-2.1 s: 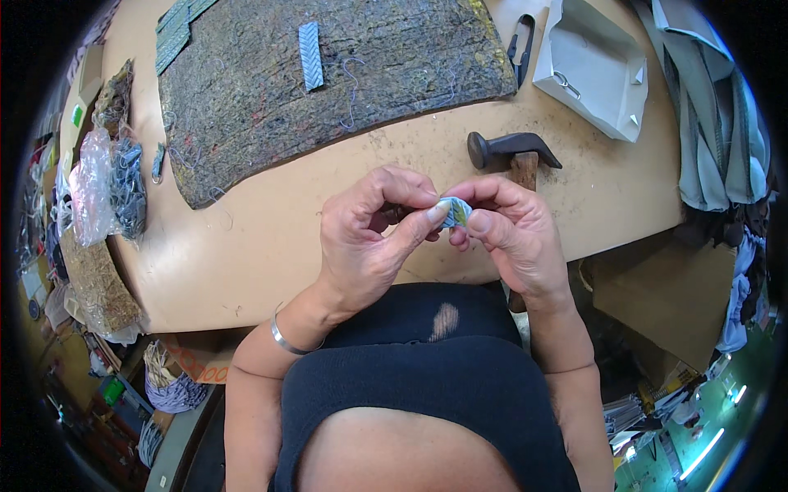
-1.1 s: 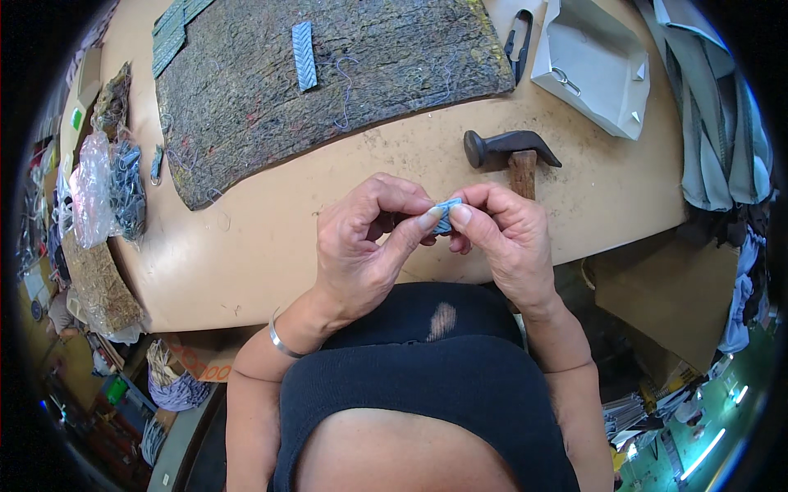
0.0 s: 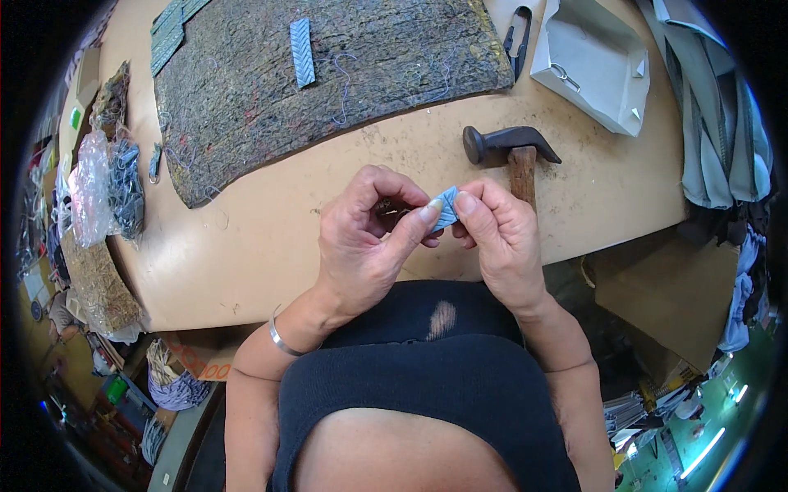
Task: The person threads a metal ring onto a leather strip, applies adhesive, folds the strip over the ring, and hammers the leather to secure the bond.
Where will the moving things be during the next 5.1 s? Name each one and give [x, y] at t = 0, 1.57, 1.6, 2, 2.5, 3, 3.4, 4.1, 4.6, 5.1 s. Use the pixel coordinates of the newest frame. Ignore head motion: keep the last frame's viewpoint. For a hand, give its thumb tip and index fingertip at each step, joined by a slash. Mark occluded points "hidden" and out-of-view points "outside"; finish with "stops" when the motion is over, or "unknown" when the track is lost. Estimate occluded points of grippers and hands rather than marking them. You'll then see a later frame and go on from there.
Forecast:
folded blue leather strip with metal ring: [445, 209] [416, 160] [413, 162] [419, 156] [419, 158] [415, 159] [431, 155] [209, 143] [130, 157] [130, 157]
hammer with wooden handle: [522, 170] [467, 201] [466, 189] [496, 193] [466, 185] [454, 189] [524, 194] [528, 153] stops
metal D-ring: hidden hidden hidden hidden hidden hidden hidden hidden [561, 64] [413, 172]
left hand: [429, 207]/[416, 194] [408, 180]/[403, 166] [410, 179]/[403, 166] [407, 181]/[399, 170] [406, 180]/[392, 174] [362, 169]/[364, 157] [419, 169]/[414, 150] [182, 116]/[176, 101] [277, 96]/[273, 88] [301, 71]/[292, 53]
right hand: [460, 197]/[448, 213] [486, 229]/[492, 181] [482, 220]/[480, 170] [491, 208]/[499, 150] [484, 212]/[482, 152] [486, 210]/[466, 152] [526, 184]/[540, 139] [599, 120]/[598, 106] [561, 60]/[565, 52] [414, 175]/[404, 160]

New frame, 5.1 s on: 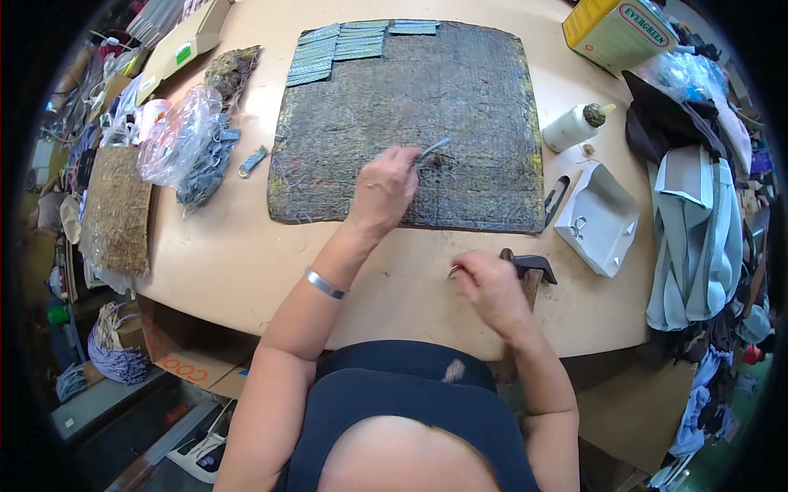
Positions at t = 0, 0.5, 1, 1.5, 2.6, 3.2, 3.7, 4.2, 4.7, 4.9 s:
blue patterned leather strip: [431, 149] [486, 251] [491, 276] [474, 278] [486, 226] [473, 212] [477, 187] [450, 206] [448, 213] [449, 216]
metal D-ring: [454, 271] [426, 288] stops
left hand: [416, 169]/[417, 152] [442, 263]/[444, 248] [426, 289]/[434, 280] [459, 281]/[471, 269] [445, 259]/[434, 255] [433, 268]/[429, 262] [429, 225]/[431, 213] [433, 203]/[438, 199] [434, 213]/[444, 202] [437, 218]/[449, 205]
right hand: [464, 273]/[461, 261] [498, 267]/[493, 241] [500, 288]/[490, 259] [486, 293]/[481, 254] [493, 247]/[489, 204] [478, 228]/[473, 194] [481, 203]/[475, 175] [471, 198]/[462, 179] [471, 215]/[472, 206] [469, 213]/[469, 204]

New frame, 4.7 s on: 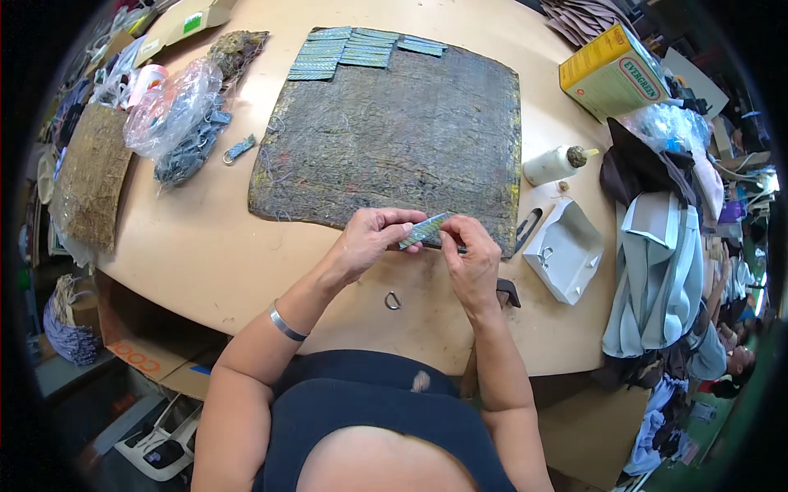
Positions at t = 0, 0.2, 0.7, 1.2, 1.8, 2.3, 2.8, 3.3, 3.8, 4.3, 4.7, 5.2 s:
blue patterned leather strip: [425, 230] [426, 233] [425, 222] [434, 223] [443, 226] [437, 223] [443, 234] [434, 218] [374, 178] [288, 138] [196, 123] [85, 168]
large grey glue-stained work mat: [394, 128] [394, 128] [394, 128] [394, 128] [394, 128] [394, 128] [394, 128] [394, 128] [394, 128] [407, 132] [341, 97] [168, 109]
left hand: [412, 228]/[421, 218] [414, 233]/[426, 222] [408, 219]/[414, 206] [419, 226]/[420, 213] [421, 226]/[420, 220] [420, 230]/[418, 229] [424, 235]/[421, 234] [419, 231]/[415, 226] [351, 179]/[353, 169] [273, 146]/[272, 140] [181, 135]/[178, 133] [80, 183]/[78, 181]
right hand: [447, 234]/[449, 226] [445, 232]/[446, 224] [461, 247]/[459, 243] [440, 235]/[443, 230] [442, 244]/[443, 239] [439, 238]/[438, 234] [444, 253]/[451, 244] [430, 237]/[435, 232] [475, 269]/[471, 254] [509, 205]/[523, 181] [480, 160]/[497, 123] [245, 74]/[244, 46]

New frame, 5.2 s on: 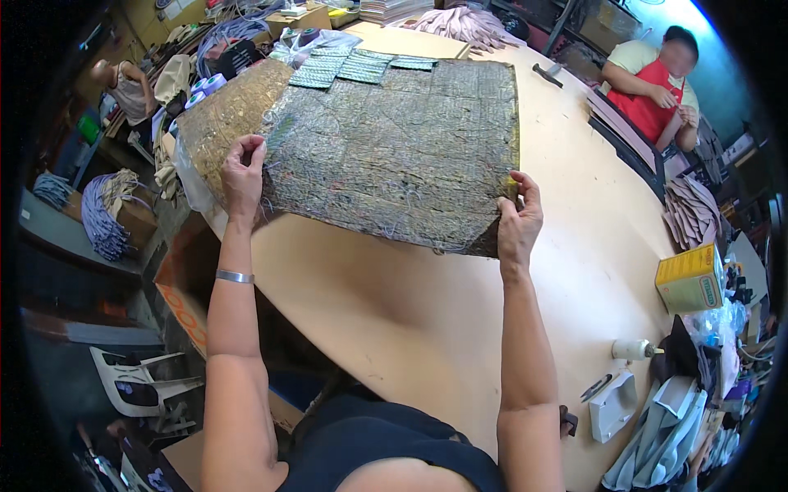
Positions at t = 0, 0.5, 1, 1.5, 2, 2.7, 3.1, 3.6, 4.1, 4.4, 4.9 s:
blue patterned leather strip: [277, 133] [272, 142] [500, 332] [557, 405] [570, 403] [572, 397] [570, 397] [572, 403] [572, 401] [571, 399] [565, 396]
left hand: [262, 142]/[261, 138] [259, 146]/[258, 141] [481, 326]/[486, 317] [543, 395]/[552, 386] [554, 407]/[571, 395] [562, 396]/[572, 381] [561, 393]/[571, 378] [561, 403]/[573, 388] [562, 402]/[574, 386] [562, 397]/[571, 381] [557, 394]/[564, 379]
right hand: [505, 199]/[514, 174] [493, 200]/[489, 187] [559, 344]/[556, 339] [565, 418]/[575, 416] [572, 405]/[580, 404] [573, 404]/[583, 401] [573, 409]/[582, 404] [577, 406]/[585, 404] [579, 405]/[585, 404] [574, 408]/[582, 407] [574, 401]/[577, 400]

